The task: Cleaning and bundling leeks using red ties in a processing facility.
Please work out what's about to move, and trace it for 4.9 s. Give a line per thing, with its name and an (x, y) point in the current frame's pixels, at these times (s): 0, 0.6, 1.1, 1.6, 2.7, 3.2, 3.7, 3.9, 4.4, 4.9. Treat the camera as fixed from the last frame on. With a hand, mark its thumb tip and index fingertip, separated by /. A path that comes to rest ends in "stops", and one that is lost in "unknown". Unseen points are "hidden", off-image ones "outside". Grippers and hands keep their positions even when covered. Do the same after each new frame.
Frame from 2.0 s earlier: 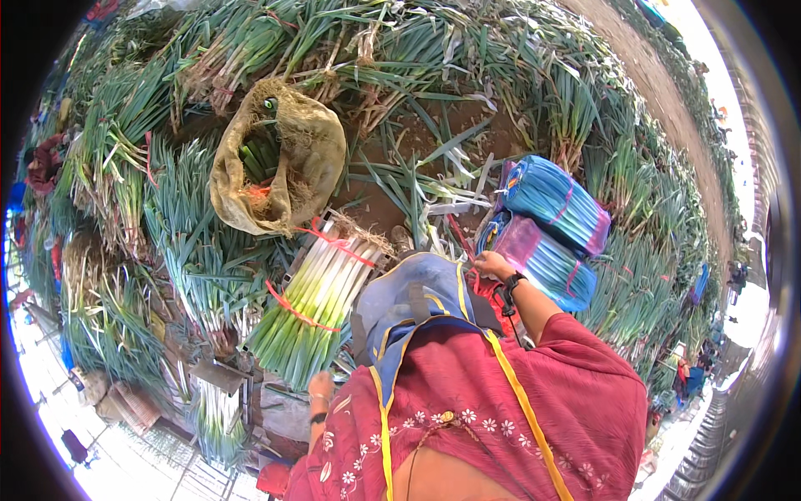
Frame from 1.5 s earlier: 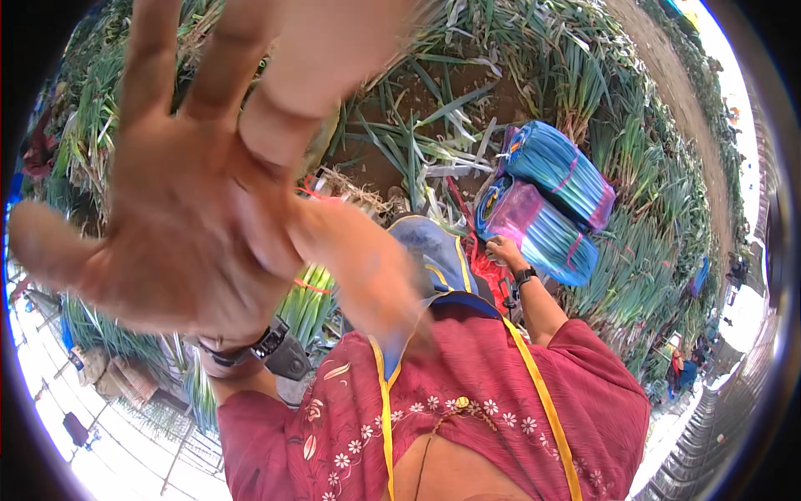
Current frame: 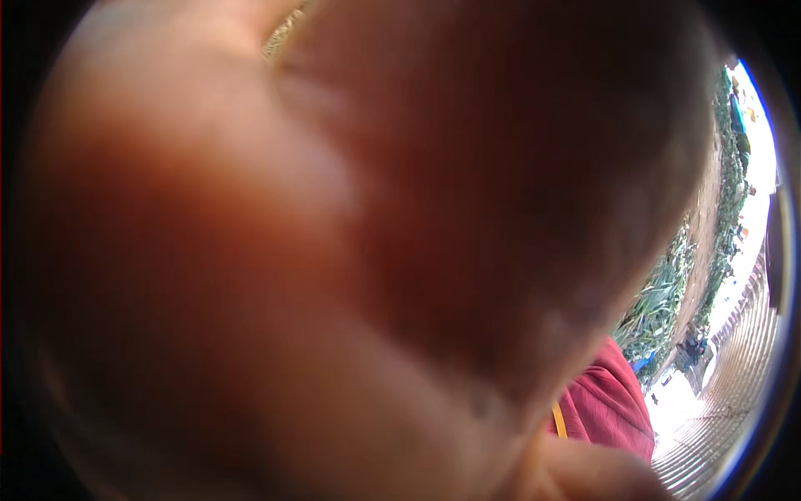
leek with curved white stalk: hidden hidden hidden (412, 70) (376, 185) (423, 177) (462, 197) (446, 211) (403, 278) (280, 175)
left hand: (106, 122)/(201, 12) (312, 67)/(315, 56) (308, 101)/(289, 84) (311, 104)/(297, 87) (370, 163)/(364, 159) (427, 155)/(430, 157) (472, 161)/(479, 157) (441, 187)/(459, 187) (386, 184)/(418, 193) (170, 18)/(285, 39)
right hand: (498, 202)/(499, 198) (444, 155)/(445, 154) (415, 99)/(415, 100) (395, 67)/(396, 65) (373, 265)/(373, 263) (447, 343)/(445, 314) (469, 286)/(469, 239) (459, 312)/(457, 234) (412, 369)/(444, 314) (416, 319)/(428, 312)

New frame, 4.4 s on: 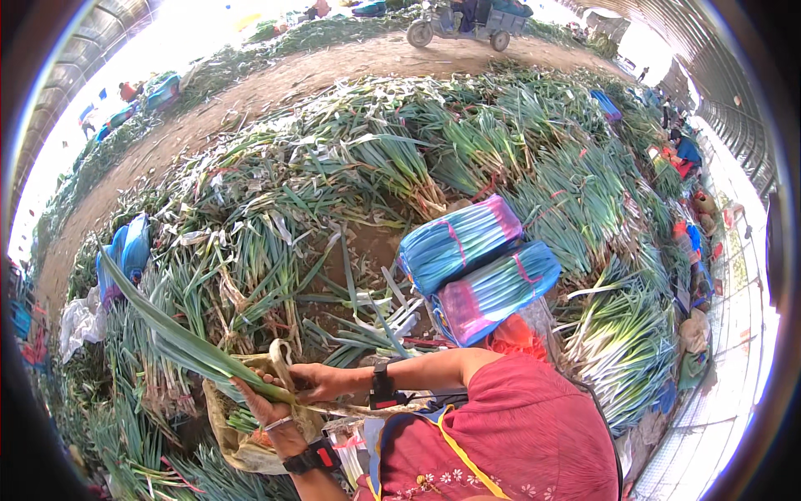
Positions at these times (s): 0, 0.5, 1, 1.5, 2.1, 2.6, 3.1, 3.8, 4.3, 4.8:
leek with curved white stalk: (257, 386) (228, 398) (223, 395) (263, 393) (278, 389) (292, 387) (294, 367) (286, 381) (290, 374) (287, 373)
left hand: (230, 377)/(250, 372) (186, 388)/(202, 379) (189, 406)/(198, 379) (239, 399)/(241, 385) (268, 382)/(261, 376) (280, 376)/(285, 376) (281, 354)/(280, 352) (281, 364)/(262, 365) (285, 361)/(267, 365) (274, 377)/(261, 356)
right hand: (295, 401)/(277, 380) (364, 393)/(363, 385) (282, 378)/(263, 358) (279, 395)/(260, 385) (300, 397)/(290, 385) (309, 391)/(302, 381) (321, 374)/(310, 362) (325, 371)/(312, 353) (329, 387)/(321, 372) (333, 382)/(333, 376)

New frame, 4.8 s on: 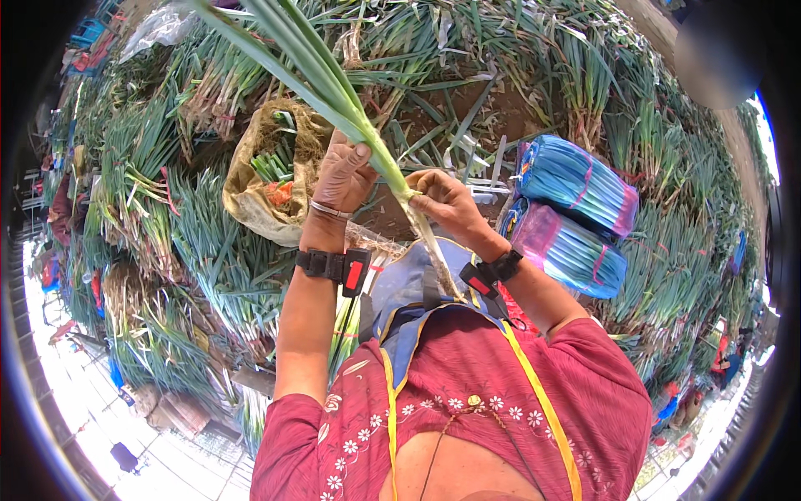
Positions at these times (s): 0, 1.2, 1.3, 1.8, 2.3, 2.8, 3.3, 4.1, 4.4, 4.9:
leek with curved white stalk: (378, 153) (367, 162) (367, 163) (362, 169) (280, 153) (216, 187) (251, 194) (253, 201) (229, 204) (204, 224)
left hand: (365, 146)/(364, 115) (373, 126)/(374, 127) (374, 126)/(373, 127) (367, 132)/(361, 131) (243, 108)/(253, 111) (152, 173)/(175, 160) (179, 211)/(222, 143) (189, 193)/(229, 136) (152, 210)/(190, 146) (140, 231)/(143, 206)
right hand: (415, 199)/(419, 192) (396, 215)/(395, 193) (395, 214)/(396, 193) (420, 235)/(426, 229) (467, 227)/(471, 221) (477, 172)/(480, 157) (332, 216)/(324, 216) (375, 189)/(374, 191) (413, 230)/(392, 212) (461, 157)/(465, 158)

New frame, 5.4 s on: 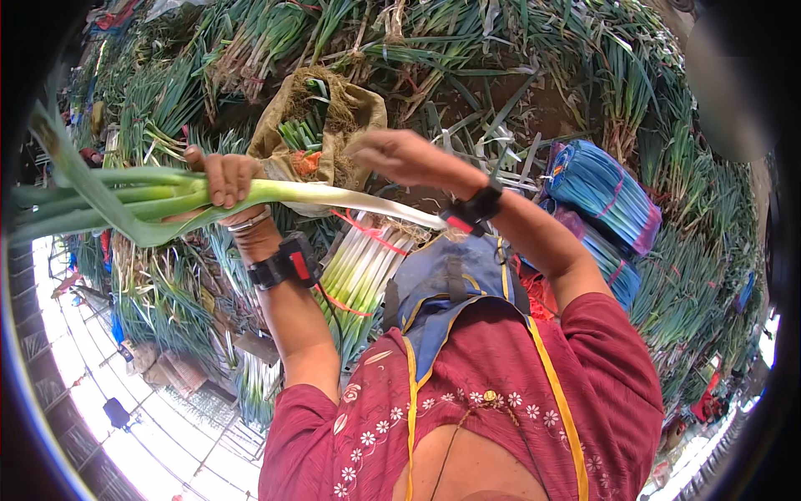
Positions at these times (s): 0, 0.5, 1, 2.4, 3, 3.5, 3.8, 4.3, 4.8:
leek with curved white stalk: (244, 192) (249, 198) (247, 198) (304, 168) (305, 165) (304, 167) (300, 143) stops
thin leek with withered leaves: hidden hidden hidden (435, 76) (438, 83) (423, 87) (412, 65) (399, 61) (355, 91)
left hand: (171, 221)/(192, 151) (170, 224)/(199, 149) (165, 229)/(190, 155) (303, 156)/(283, 170) (304, 150)/(291, 158) (297, 155)/(288, 175) (309, 158)/(293, 161) (313, 145)/(311, 146) (331, 129)/(350, 136)
right hand: (358, 163)/(351, 154) (439, 104)/(436, 110) (432, 226)/(413, 190) (446, 103)/(448, 105) (419, 98)/(419, 99) (415, 119)/(416, 123) (393, 72)/(395, 79) (362, 82)/(356, 94) (309, 162)/(313, 174)

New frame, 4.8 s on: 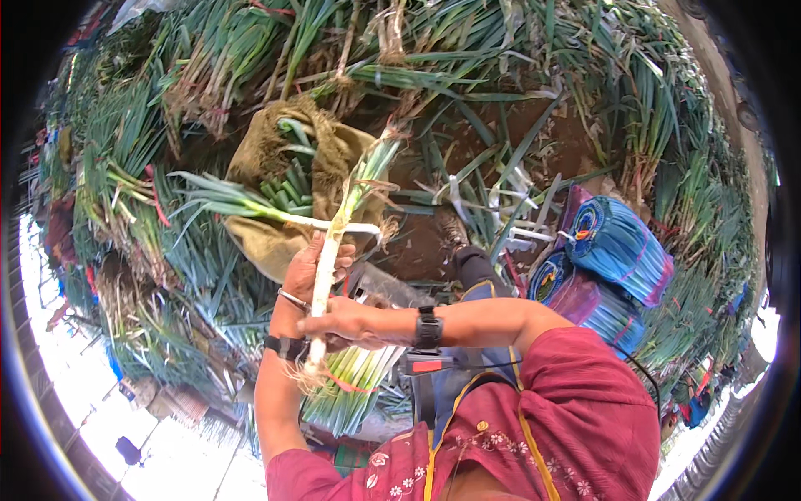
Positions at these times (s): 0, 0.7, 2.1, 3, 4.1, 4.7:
thin leek with withered leaves: (348, 207) (294, 183) (506, 100) stops
thick leek with broad leaves: hidden hidden hidden (432, 45) (459, 51) (456, 59)
left hand: (316, 232)/(342, 238) (286, 207)/(321, 190) (321, 212)/(310, 210) (326, 211)/(317, 213) stops
right hand: (299, 326)/(307, 334) (361, 325)/(369, 305) (401, 103)/(415, 83) (412, 84)/(416, 93) (455, 110)/(464, 107) (440, 99)/(438, 97)

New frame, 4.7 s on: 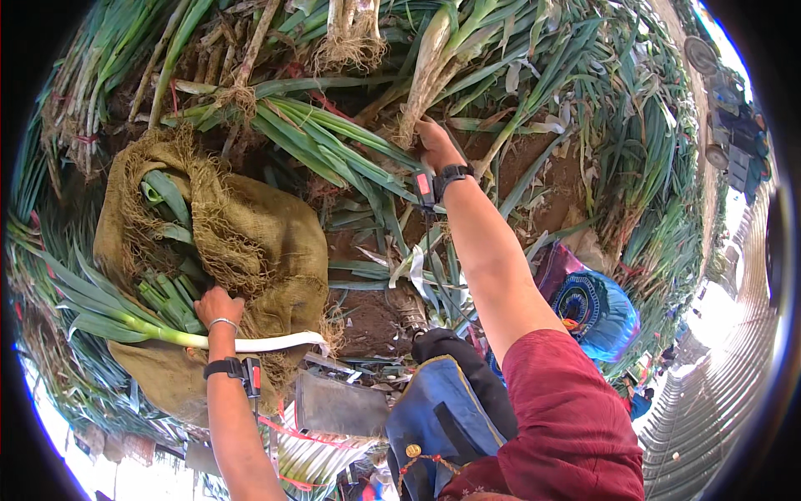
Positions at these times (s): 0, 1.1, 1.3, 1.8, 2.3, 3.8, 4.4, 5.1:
thick leek with broad leaves: (451, 60) (524, 375) (518, 461) hidden hidden hidden hidden hidden
left hand: (235, 302)/(225, 301) (324, 352)/(303, 321) (397, 435)/(379, 392) unknown
right hand: (409, 120)/(404, 113) (459, 445)/(455, 427) (478, 498)/(478, 479) outside outside outside outside outside

